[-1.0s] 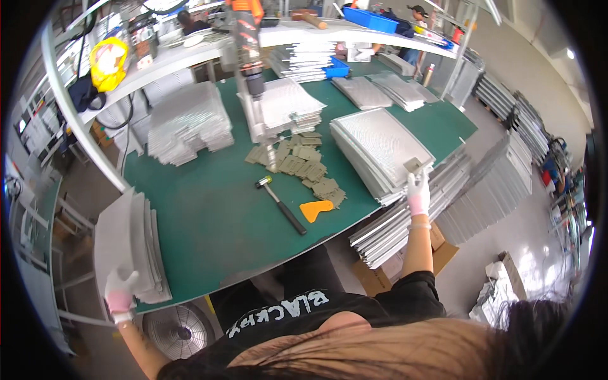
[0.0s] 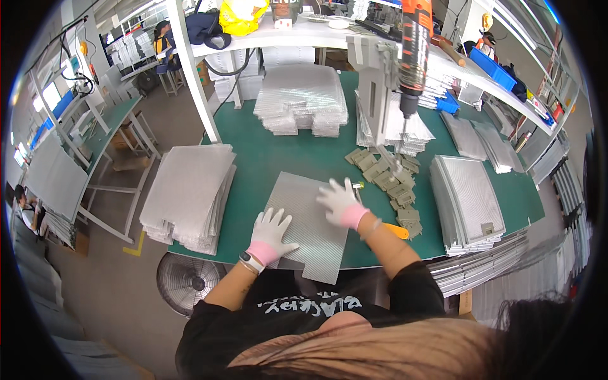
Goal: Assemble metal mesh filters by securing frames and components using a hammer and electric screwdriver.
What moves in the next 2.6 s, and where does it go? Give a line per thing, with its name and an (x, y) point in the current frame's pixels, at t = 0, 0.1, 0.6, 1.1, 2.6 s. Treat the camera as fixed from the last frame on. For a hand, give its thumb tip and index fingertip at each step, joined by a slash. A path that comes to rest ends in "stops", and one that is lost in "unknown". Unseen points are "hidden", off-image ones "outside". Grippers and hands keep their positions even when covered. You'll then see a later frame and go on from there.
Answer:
right hand: (328, 213)/(320, 197) (324, 160)/(322, 146) (323, 104)/(342, 97) (314, 109)/(332, 95) (322, 89)/(335, 76)

